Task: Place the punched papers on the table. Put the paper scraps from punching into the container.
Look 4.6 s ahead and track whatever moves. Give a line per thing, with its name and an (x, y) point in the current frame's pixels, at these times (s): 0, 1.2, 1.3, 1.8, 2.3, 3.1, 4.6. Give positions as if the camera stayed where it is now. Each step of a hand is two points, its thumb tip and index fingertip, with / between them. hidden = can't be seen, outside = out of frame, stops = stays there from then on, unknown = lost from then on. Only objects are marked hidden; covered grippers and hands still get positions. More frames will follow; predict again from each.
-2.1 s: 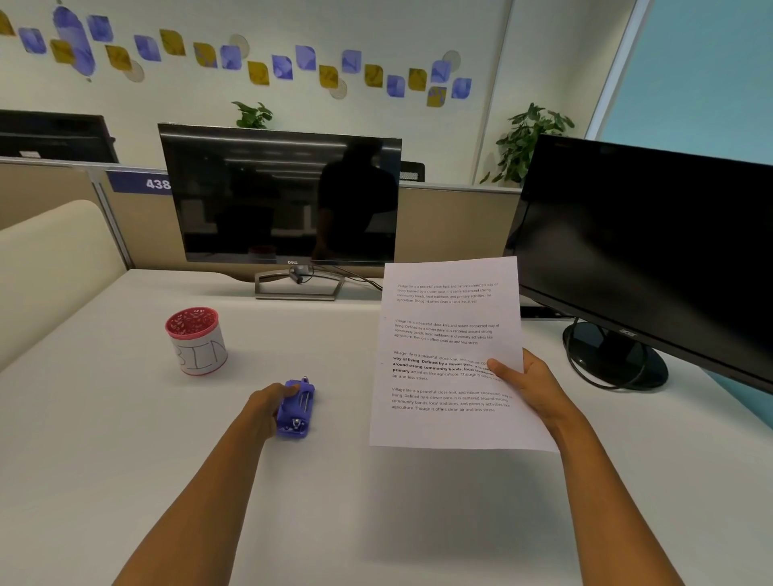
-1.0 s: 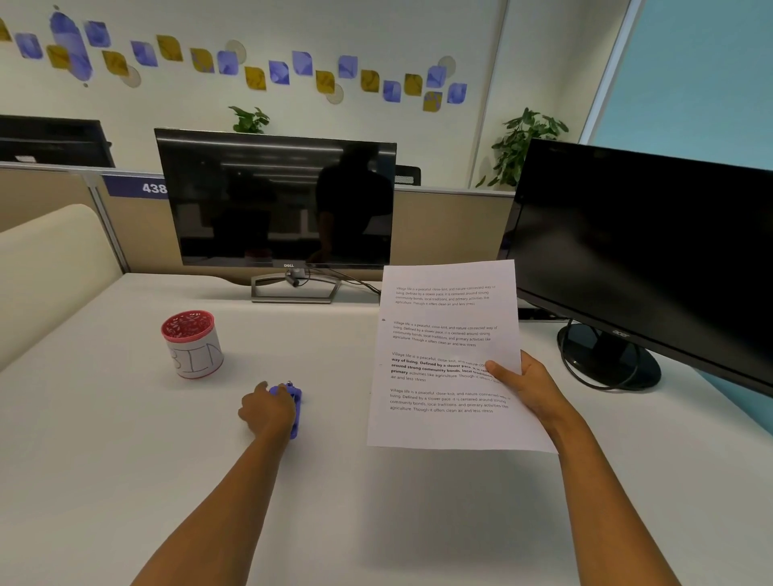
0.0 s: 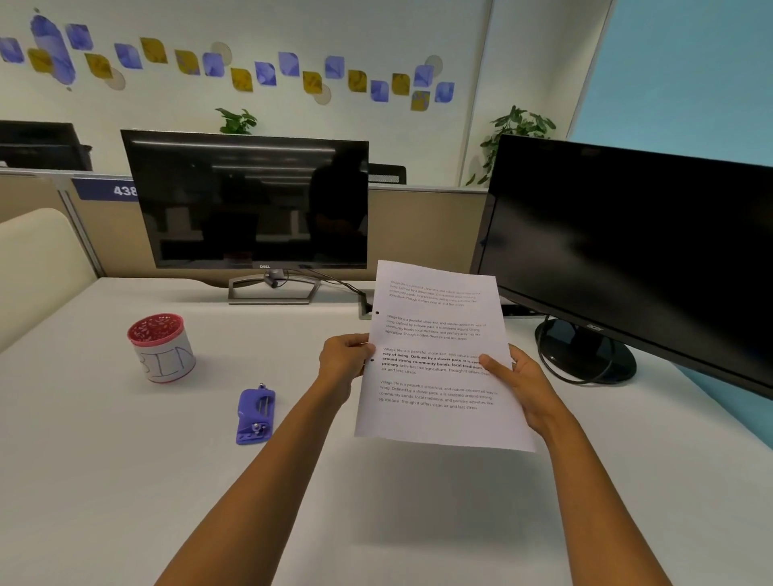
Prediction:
printed white papers: (441, 353) (487, 374) stops
left hand: (370, 349)/(371, 340) (439, 385)/(436, 372) (439, 387)/(436, 374) (434, 384)/(436, 375) (347, 398)/(342, 390) (317, 404)/(319, 407) (151, 298)/(150, 304)
right hand: (480, 356)/(482, 344) (542, 393)/(542, 378) (541, 396)/(541, 379) (542, 397)/(544, 383) (437, 379)/(433, 376) (354, 389)/(348, 385) (244, 303)/(245, 299)

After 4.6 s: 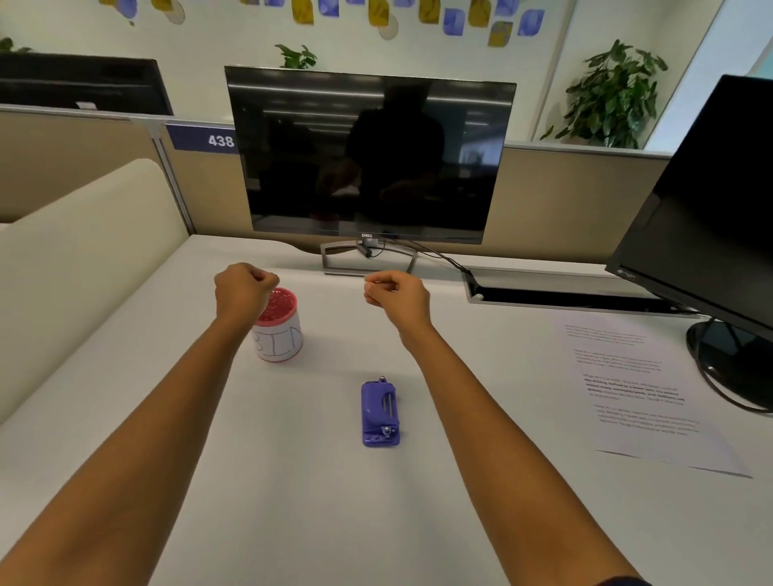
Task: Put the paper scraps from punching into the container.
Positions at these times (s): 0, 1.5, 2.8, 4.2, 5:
left hand: (270, 274)/(266, 279) (396, 336)/(395, 329) (418, 341)/(402, 317) (384, 346)/(380, 323) (345, 361)/(343, 336)
right hand: (371, 287)/(370, 281) (468, 353)/(462, 347) (449, 355)/(447, 352) (446, 324)/(443, 316) (290, 276)/(294, 275)

